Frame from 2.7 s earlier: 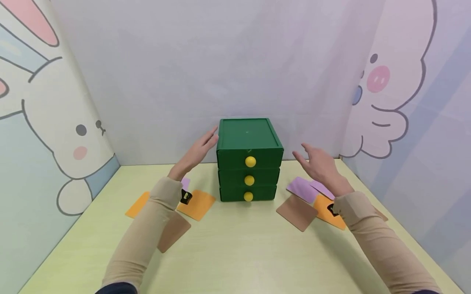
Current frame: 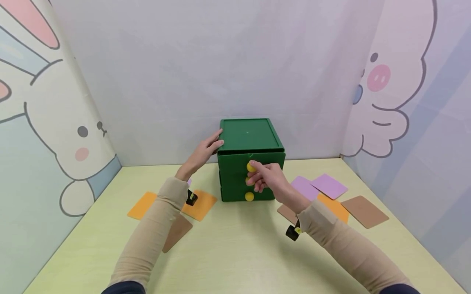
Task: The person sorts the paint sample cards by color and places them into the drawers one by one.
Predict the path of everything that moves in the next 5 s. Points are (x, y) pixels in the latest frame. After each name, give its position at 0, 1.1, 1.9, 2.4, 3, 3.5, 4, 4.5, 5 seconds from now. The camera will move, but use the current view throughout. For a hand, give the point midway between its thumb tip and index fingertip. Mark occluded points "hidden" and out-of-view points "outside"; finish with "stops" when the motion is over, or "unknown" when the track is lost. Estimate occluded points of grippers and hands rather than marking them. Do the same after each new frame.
green top drawer with yellow knob: (252, 163) (253, 172) (255, 179) (254, 181) (254, 185) stops
brown paint sample card: (293, 214) (293, 214) (293, 214) (293, 214) (293, 214) (293, 214) (293, 214) (299, 208) (300, 198)
right hand: (249, 171) (251, 180) (253, 188) (253, 192) (252, 195) (266, 196) (297, 193) (297, 216) (299, 206)

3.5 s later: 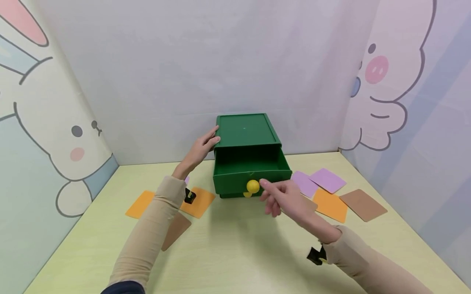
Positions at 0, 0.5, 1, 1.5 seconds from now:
brown paint sample card: (302, 203) (302, 203) (294, 205) (295, 195)
right hand: (263, 193) (295, 189) (295, 212) (298, 201)

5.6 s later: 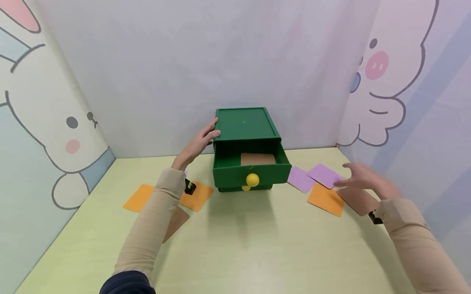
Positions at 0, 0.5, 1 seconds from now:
brown paint sample card: (359, 200) (360, 200) (349, 187)
right hand: (342, 175) (355, 194) (347, 186)

